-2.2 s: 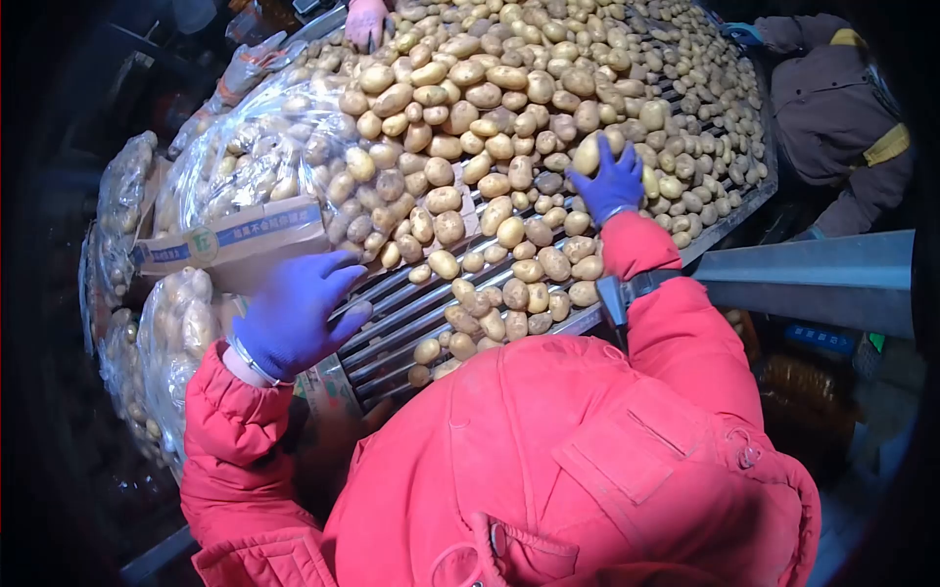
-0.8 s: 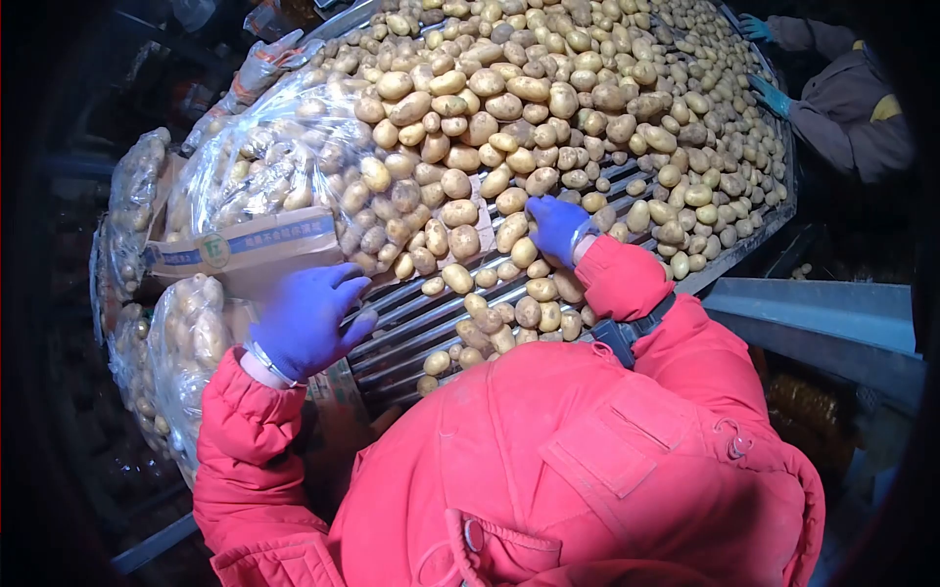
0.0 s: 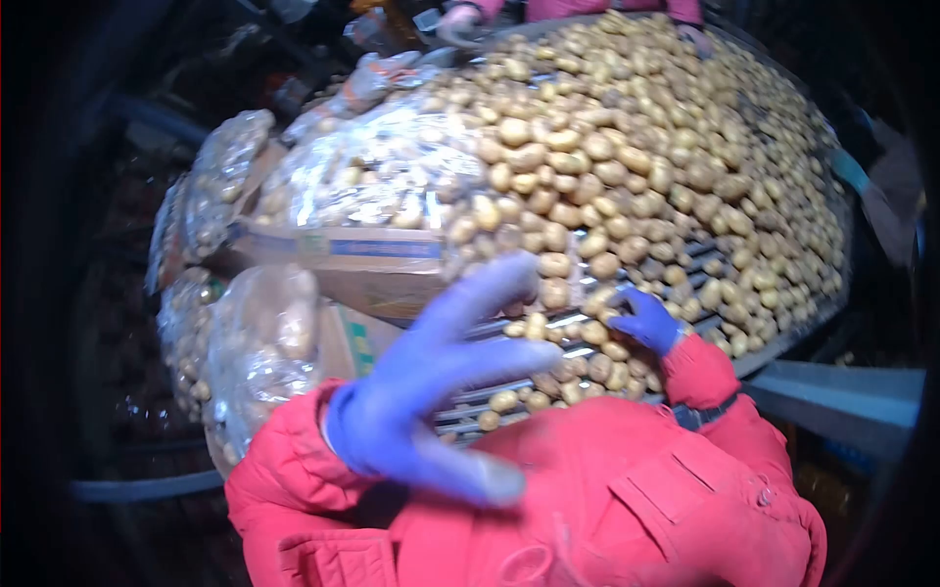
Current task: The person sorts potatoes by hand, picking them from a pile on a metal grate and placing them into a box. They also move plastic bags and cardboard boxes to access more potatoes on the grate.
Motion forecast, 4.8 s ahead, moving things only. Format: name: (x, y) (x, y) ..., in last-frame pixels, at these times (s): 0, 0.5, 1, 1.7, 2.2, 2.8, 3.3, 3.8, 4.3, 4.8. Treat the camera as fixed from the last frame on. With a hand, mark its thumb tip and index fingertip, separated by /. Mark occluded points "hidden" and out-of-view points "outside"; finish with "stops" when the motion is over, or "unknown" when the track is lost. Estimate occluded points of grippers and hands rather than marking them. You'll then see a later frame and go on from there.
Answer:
handful of small potatoes: hidden hidden hidden hidden hidden (579, 260) (627, 275) (622, 285) (676, 232) (696, 205)
left hand: (510, 476)/(546, 377) outside outside outside/(511, 580) (452, 336)/(462, 298) (459, 343)/(465, 306) (461, 346)/(468, 305) stops
right hand: (608, 322)/(610, 308) (601, 320)/(605, 308) (602, 322)/(605, 307) (601, 324)/(604, 307) (595, 191)/(596, 180) (573, 263)/(572, 244) (638, 247)/(619, 250) (623, 254)/(605, 250) (667, 228)/(679, 201) (683, 197)/(695, 180)

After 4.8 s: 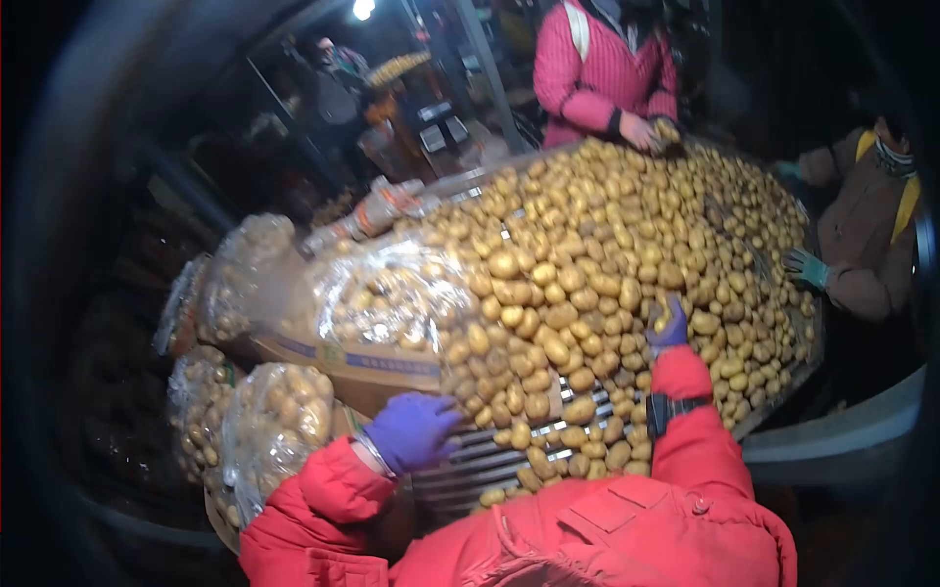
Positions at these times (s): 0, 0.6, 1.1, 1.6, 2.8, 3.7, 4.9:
handful of small potatoes: (661, 316) (694, 296) (638, 312) (720, 305) (670, 334) (645, 303) (647, 312)
left hand: (458, 447)/(458, 416) (455, 442)/(460, 413) (455, 447)/(461, 417) (456, 447)/(462, 417) (428, 381)/(418, 341) (457, 436)/(449, 403) (457, 443)/(448, 418)
right hand: (650, 310)/(660, 293) (685, 290)/(685, 285) (623, 315)/(634, 307) (706, 297)/(716, 295) (659, 341)/(667, 324) (632, 318)/(648, 290) (632, 327)/(636, 322)

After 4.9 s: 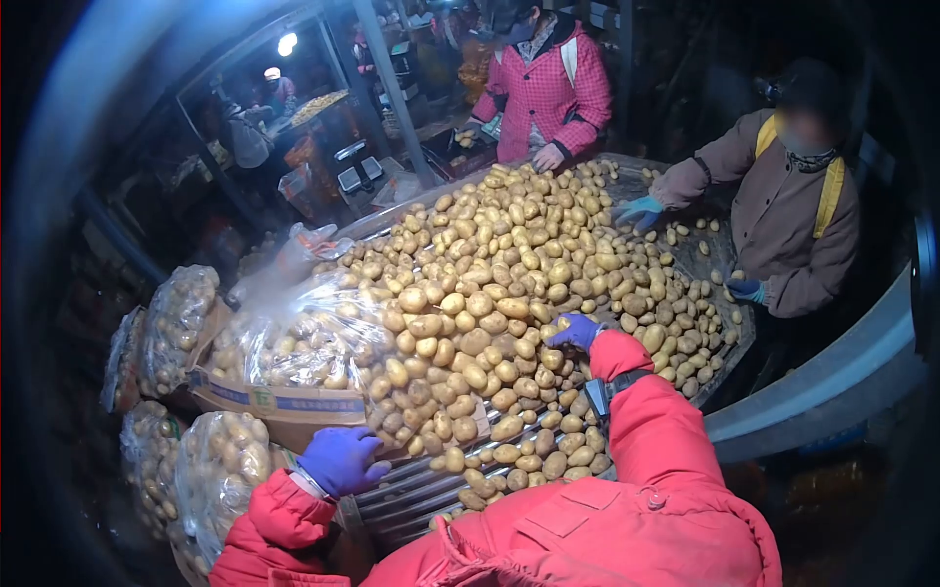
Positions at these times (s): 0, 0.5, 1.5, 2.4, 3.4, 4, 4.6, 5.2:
handful of small potatoes: (560, 326) (554, 330) (616, 502) hidden hidden hidden hidden hidden
left hand: (387, 470)/(376, 448) (388, 470)/(380, 445) (379, 466)/(380, 445) (393, 478)/(388, 455) stops
right hand: (546, 342)/(550, 337) (540, 342)/(539, 342) (636, 484)/(620, 480) (648, 494)/(648, 491) (597, 450)/(602, 440) (597, 451)/(603, 441) (526, 442)/(528, 417) (586, 358)/(596, 344)

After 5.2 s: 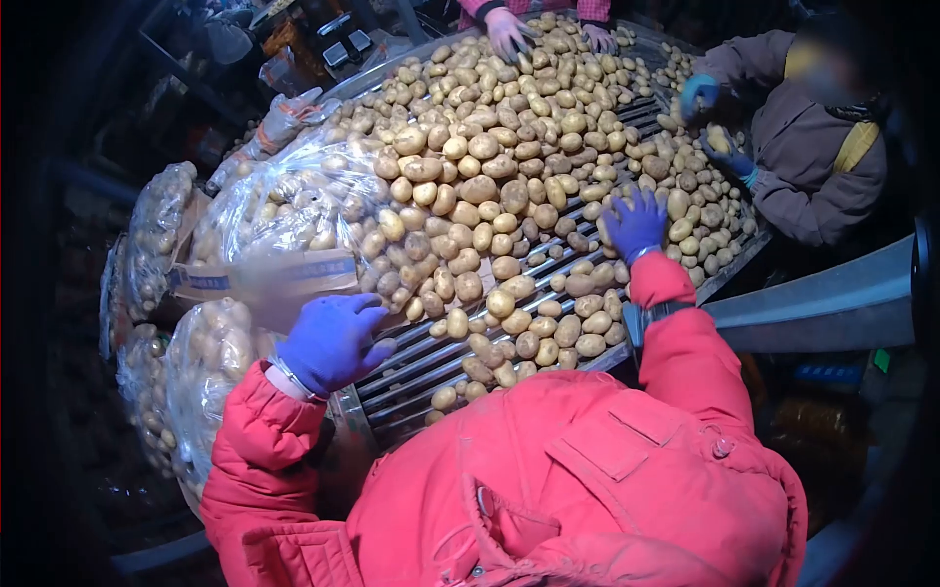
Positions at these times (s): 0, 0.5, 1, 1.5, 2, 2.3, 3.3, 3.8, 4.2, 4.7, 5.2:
oval yellow potato: hidden hidden hidden hidden (633, 210) (617, 279) (695, 453) (736, 367) hidden hidden hidden
right hand: (604, 213)/(616, 199) (657, 195)/(677, 188) (649, 161)/(665, 158) (635, 184)/(642, 164) (622, 184)/(617, 178) (591, 252)/(612, 226) (707, 436)/(700, 437) (721, 392)/(727, 390) (638, 298)/(647, 278) (643, 263)/(656, 249) (632, 257)/(640, 247)

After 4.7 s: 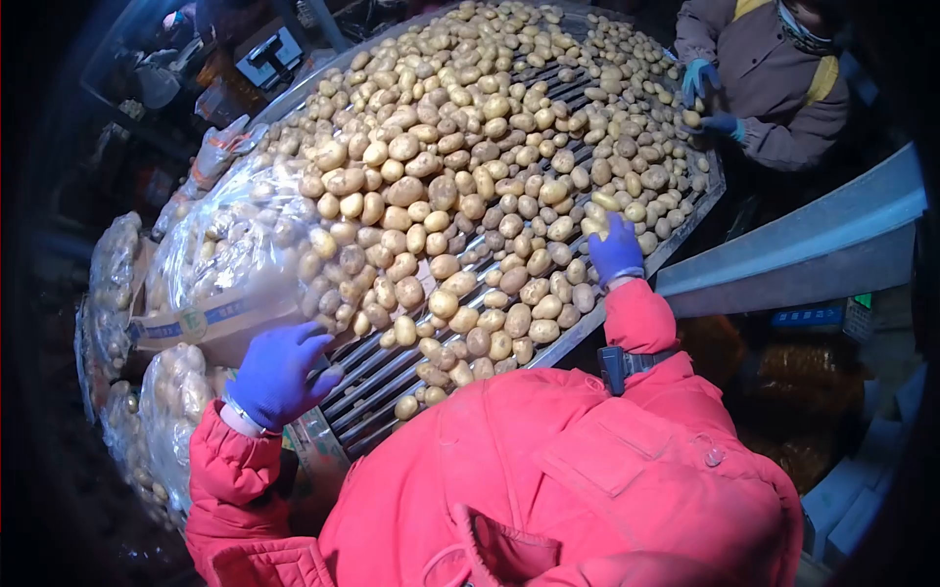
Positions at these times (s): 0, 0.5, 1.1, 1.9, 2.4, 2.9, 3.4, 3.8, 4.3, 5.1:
handful of yellow potatoes: (595, 223) (580, 226) (552, 224) (433, 323) (605, 359) hidden hidden hidden hidden hidden
right hand: (586, 239)/(598, 222) (574, 234)/(582, 223) (537, 231)/(552, 221) (458, 370)/(444, 343) (625, 357)/(594, 355) (692, 347)/(688, 338) (504, 334)/(498, 313) (532, 302)/(527, 277) (501, 283)/(506, 267) (415, 337)/(403, 310)

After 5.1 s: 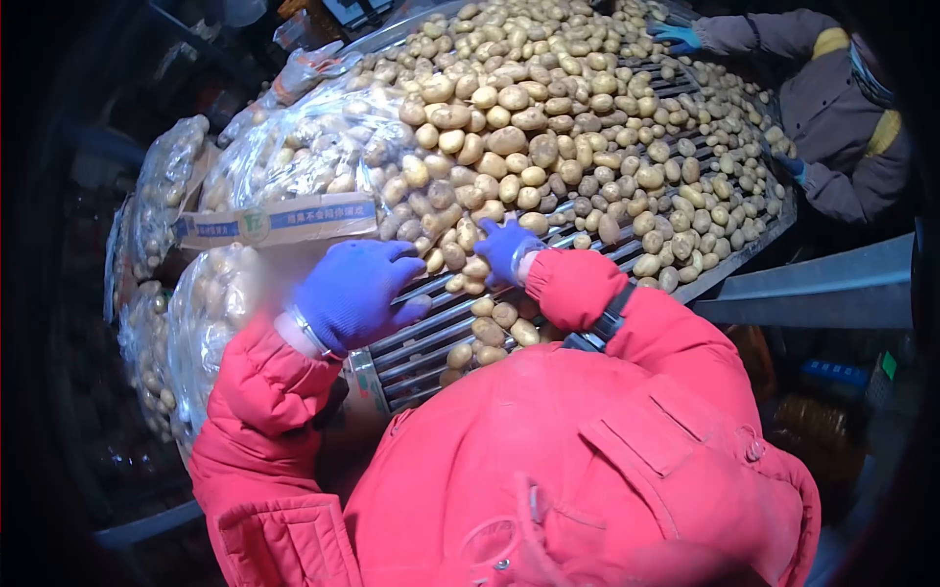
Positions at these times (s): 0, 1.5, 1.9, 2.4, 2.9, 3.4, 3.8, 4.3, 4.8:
left hand: (422, 309)/(420, 266) (412, 301)/(414, 265) (404, 287)/(395, 255) (406, 292)/(403, 260) (404, 294)/(402, 261) (407, 297)/(402, 262) (400, 298)/(394, 265) (403, 298)/(393, 264) (398, 282)/(390, 249)
right hand: (492, 285)/(484, 256) (607, 326)/(593, 325) (463, 396)/(444, 381) (576, 284)/(564, 263) (525, 361)/(525, 334) (574, 279)/(574, 251) (601, 247)/(607, 223) (537, 157)/(530, 133) (491, 112)/(485, 80)

